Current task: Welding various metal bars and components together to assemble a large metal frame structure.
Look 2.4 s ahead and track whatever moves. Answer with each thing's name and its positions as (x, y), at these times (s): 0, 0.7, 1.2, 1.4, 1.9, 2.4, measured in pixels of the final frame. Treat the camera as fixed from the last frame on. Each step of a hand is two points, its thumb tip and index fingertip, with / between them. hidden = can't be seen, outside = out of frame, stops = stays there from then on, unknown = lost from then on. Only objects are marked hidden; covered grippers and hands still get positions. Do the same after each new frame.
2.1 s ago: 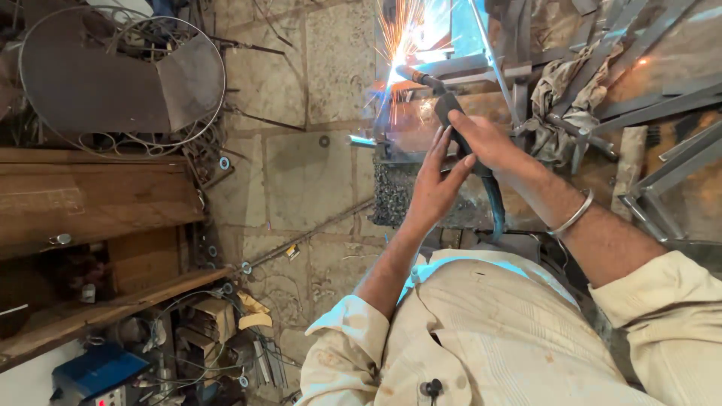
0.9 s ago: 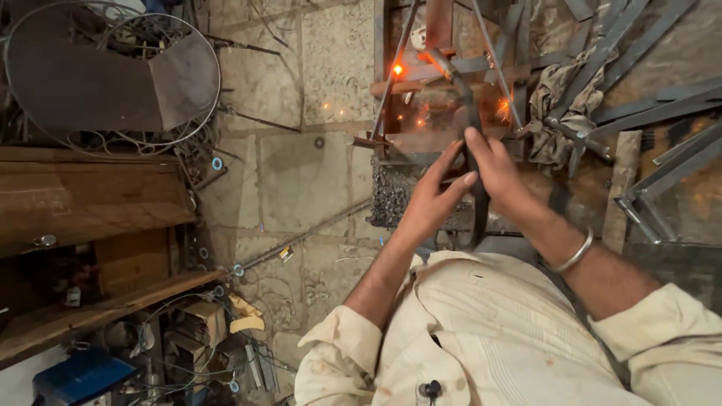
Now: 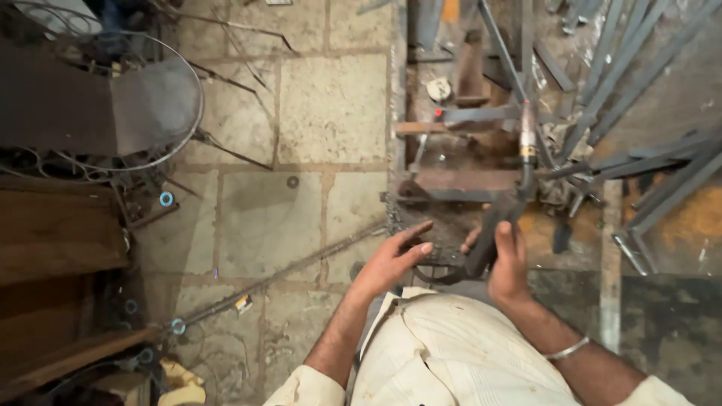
welding torch: (508, 209) (305, 136) (271, 137) (312, 134) (389, 228) (386, 304)
left hand: (428, 248)/(429, 223) (235, 191)/(248, 178) (186, 146)/(202, 140) (189, 121)/(206, 119) (313, 37)/(328, 46) (333, 56)/(350, 63)
right hand: (506, 224)/(484, 211) (305, 158)/(313, 150) (275, 147)/(288, 142) (312, 153)/(328, 147) (374, 236)/(370, 247) (396, 320)/(388, 293)

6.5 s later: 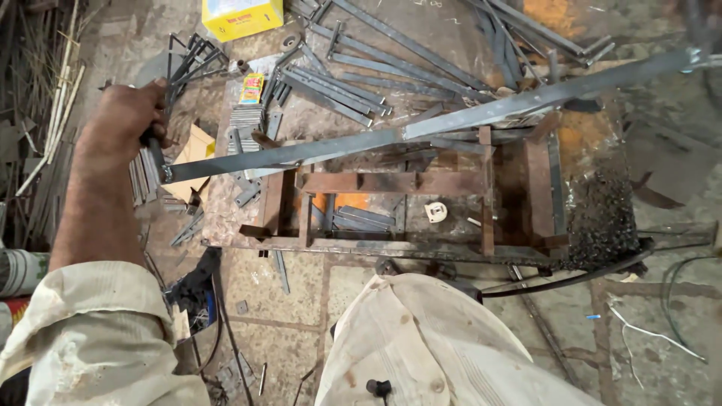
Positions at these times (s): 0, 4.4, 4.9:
X-shaped metal bar frame: (403, 133) (296, 126) (250, 227)
left hand: (162, 80)/(162, 105) (151, 213)/(177, 226) (112, 351)/(139, 356)

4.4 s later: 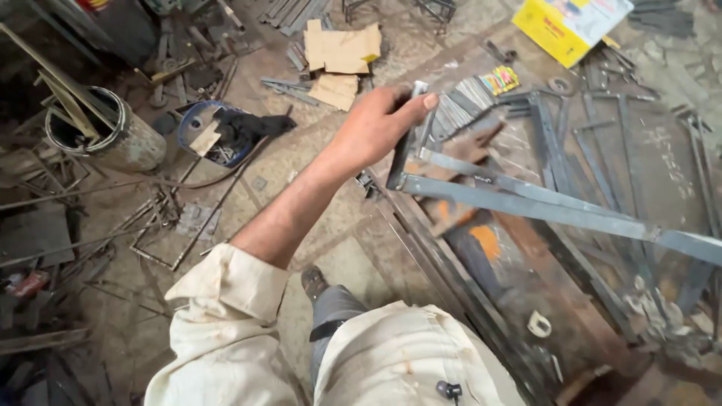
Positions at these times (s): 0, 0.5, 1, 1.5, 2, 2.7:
X-shaped metal bar frame: (652, 232) (447, 195) (306, 89) (284, 89) (318, 20) (385, 17)
left hand: (432, 106)/(409, 126) (234, 124)/(239, 149) (60, 86)/(73, 106) (93, 69)/(97, 88) outside (290, 17)/(286, 22)

